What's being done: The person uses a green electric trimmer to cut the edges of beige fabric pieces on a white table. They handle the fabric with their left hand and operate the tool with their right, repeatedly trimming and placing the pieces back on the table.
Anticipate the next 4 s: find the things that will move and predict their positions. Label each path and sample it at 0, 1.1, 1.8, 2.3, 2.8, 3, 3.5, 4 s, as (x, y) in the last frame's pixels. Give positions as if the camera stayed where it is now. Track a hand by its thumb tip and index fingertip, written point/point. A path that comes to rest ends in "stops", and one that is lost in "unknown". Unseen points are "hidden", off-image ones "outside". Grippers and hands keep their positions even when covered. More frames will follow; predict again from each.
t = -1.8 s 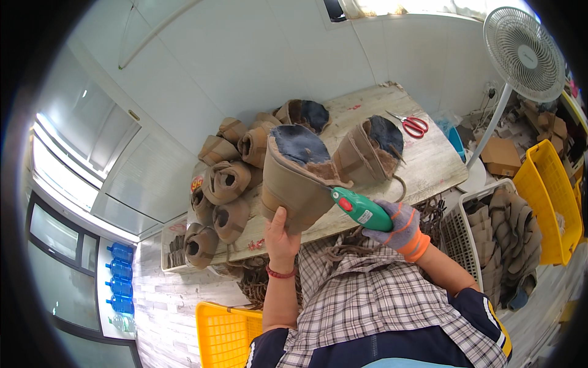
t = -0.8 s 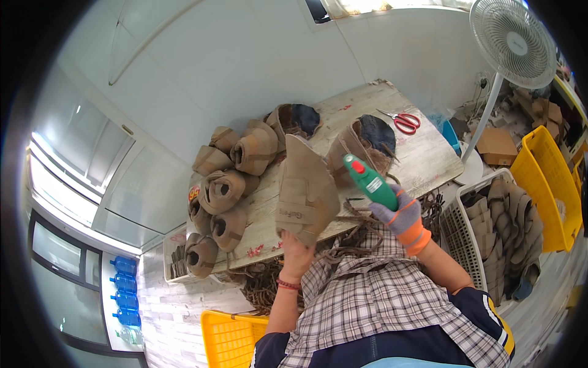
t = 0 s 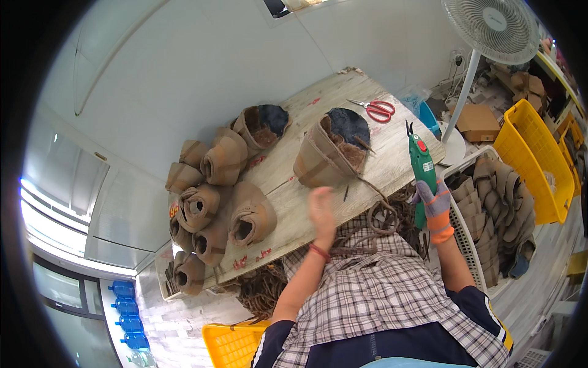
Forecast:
green electric trimmer: (424, 169) (357, 198) (353, 204) (344, 205) (337, 203) (336, 202) (342, 189) (349, 180)
beige fabric shoe upper: (326, 156) (258, 196) (270, 195) (263, 192) (254, 186) (263, 188) (272, 176) (292, 184)
left hand: (332, 199)/(328, 194) (224, 199)/(234, 189) (237, 198)/(245, 189) (236, 205)/(240, 187) (254, 219)/(246, 198) (270, 220)/(262, 199) (299, 225)/(296, 214) (300, 237)/(300, 233)
right hand: (418, 183)/(420, 180) (361, 215)/(368, 182) (360, 221)/(365, 188) (349, 226)/(354, 191) (339, 228)/(343, 194) (337, 228)/(340, 194) (341, 212)/(346, 189) (348, 200)/(351, 186)

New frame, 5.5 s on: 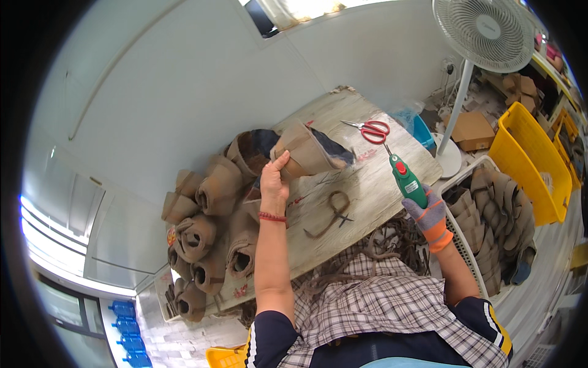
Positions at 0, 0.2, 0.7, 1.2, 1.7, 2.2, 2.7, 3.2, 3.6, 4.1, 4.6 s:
green electric trimmer: (410, 184) (387, 194) (363, 212) (362, 215) (356, 216) (355, 208) (367, 193) (379, 180) (406, 176) (429, 182) (435, 181)
beige fabric shoe upper: (308, 151) (279, 160) (270, 198) (281, 201) (277, 185) (289, 181) (299, 172) (318, 180) (309, 149) (318, 149) (318, 149)
thin brown fabric strip: (333, 212) (333, 212) (333, 212) (333, 212) (333, 212) (333, 212) (333, 212) (333, 212) (333, 212) (333, 212) (297, 196)
left hand: (284, 153)/(287, 148) (247, 157)/(253, 151) (235, 185)/(243, 182) (249, 192)/(257, 187) (269, 209)/(261, 191) (300, 220)/(293, 211) (299, 230)/(300, 228) (299, 234)/(301, 230) (300, 184)/(305, 177) (343, 174)/(340, 155) (276, 177)/(282, 182)
right hand: (402, 203)/(411, 186) (386, 215)/(401, 183) (368, 230)/(378, 197) (366, 235)/(375, 202) (356, 242)/(364, 206) (353, 235)/(361, 202) (365, 215)/(368, 198) (380, 192)/(379, 189) (403, 184)/(403, 185) (427, 189)/(427, 192) (434, 188)/(434, 193)

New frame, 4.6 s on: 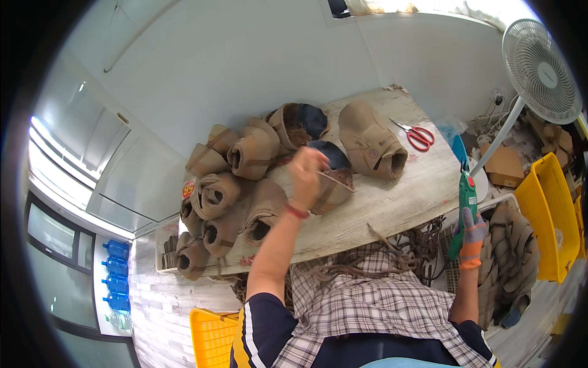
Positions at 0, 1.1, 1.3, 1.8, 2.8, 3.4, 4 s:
green electric trimmer: (468, 202) (451, 200) (451, 200) (450, 201) (405, 201) (405, 224) (399, 230)
beige fabric shoe upper: (291, 127) (291, 127) (291, 127) (291, 127) (275, 152) (306, 185) (327, 187)
beige fabric shoe upper: (253, 149) (250, 154) (243, 153) (234, 162) hidden (277, 153) (277, 153)
left hand: (320, 156)/(324, 163) (289, 127)/(280, 118) (271, 135)/(269, 119) (269, 136)/(267, 140) (229, 154)/(236, 147) (257, 190)/(263, 185) (278, 189)/(287, 182)
right hand: (465, 209)/(463, 214) (451, 206)/(449, 210) (449, 207)/(449, 214) (449, 208)/(450, 214) (399, 221)/(420, 190) (406, 239)/(420, 211) (396, 248)/(414, 218)

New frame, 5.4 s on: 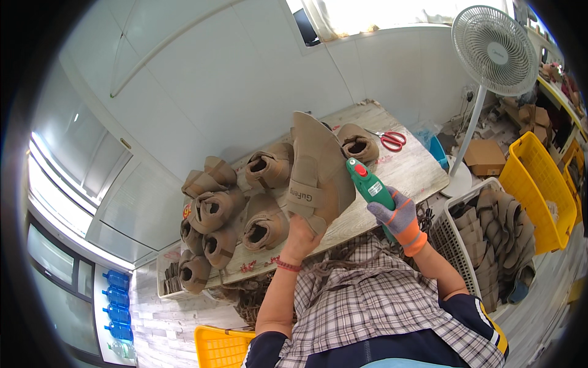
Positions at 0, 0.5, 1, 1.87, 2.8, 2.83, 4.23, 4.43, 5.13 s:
green electric trimmer: (371, 186) (403, 174) (416, 181) (386, 200) (375, 204) (373, 204) (396, 177) (408, 170) (396, 180)
beige fabric shoe upper: (318, 173) (249, 153) (231, 178) stops
beige fabric shoe upper: (308, 137) (308, 137) (315, 141) (303, 173) (317, 168) (316, 167) (336, 163) (321, 162) (279, 157)
left hand: (325, 226)/(323, 217) (258, 183)/(247, 173) (298, 142)/(300, 153) (262, 169)/(276, 164) (276, 175)/(287, 165) (276, 176)/(286, 165) (335, 222)/(333, 221) (319, 219)/(316, 218) (315, 190)/(322, 176)
right hand: (369, 207)/(373, 193) (400, 188)/(402, 183) (410, 193)/(413, 189) (389, 215)/(399, 187) (375, 222)/(386, 192) (374, 222)/(385, 192) (392, 194)/(395, 186) (403, 183)/(405, 179) (394, 190)/(405, 175)

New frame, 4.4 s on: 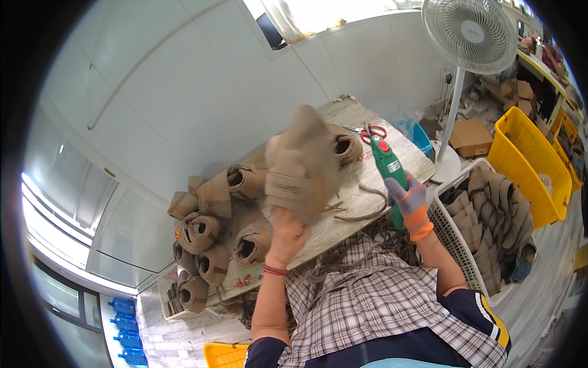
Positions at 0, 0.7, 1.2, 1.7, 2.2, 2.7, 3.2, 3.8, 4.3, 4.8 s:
green electric trimmer: (390, 167) (381, 175) (379, 176) (385, 181) stops
beige fabric shoe upper: (302, 167) (261, 164) stops
white plastic basket: (480, 226) (480, 226) (480, 226) (480, 226) (480, 226) (480, 226) (481, 228) (463, 244) (461, 237) (461, 237)
nested stack of beige shoe uppers: hidden hidden hidden hidden hidden (506, 208) (506, 208) (506, 208) (482, 238) (474, 251)
thin brown fabric strip: (375, 207) (375, 207) (337, 204) hidden hidden hidden hidden hidden hidden hidden
left hand: (305, 228)/(302, 227) (299, 198)/(304, 182) (334, 201)/(339, 199) (378, 226)/(378, 211) (274, 252)/(254, 243) (255, 221)/(243, 215) (269, 222)/(259, 211) (388, 205)/(398, 196) (464, 203)/(456, 185) (447, 229)/(450, 210)
right hand: (386, 181)/(389, 176) (380, 186)/(390, 169) (386, 191)/(392, 174) (390, 168)/(393, 158) (376, 148)/(375, 137) (475, 200)/(475, 199) (465, 259)/(469, 262) (474, 272)/(475, 280) (501, 266)/(500, 275) (482, 260)/(484, 258)

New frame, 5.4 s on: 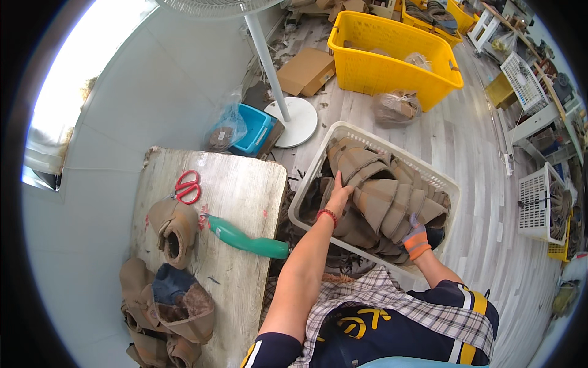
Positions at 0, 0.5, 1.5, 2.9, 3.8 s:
green electric trimmer: (239, 239) (239, 239) (239, 239) (242, 356) outside
nested stack of beige shoe uppers: (390, 204) (387, 191) (135, 343) hidden hidden
beige fabric shoe upper: hidden hidden (172, 356) outside outside
left hand: (354, 188)/(338, 173) (349, 168)/(339, 170) (182, 363)/(175, 354) outside outside
right hand: (412, 212)/(406, 208) (417, 204)/(414, 198) (161, 255)/(153, 237) (270, 354)/(232, 357) outside/(229, 364)

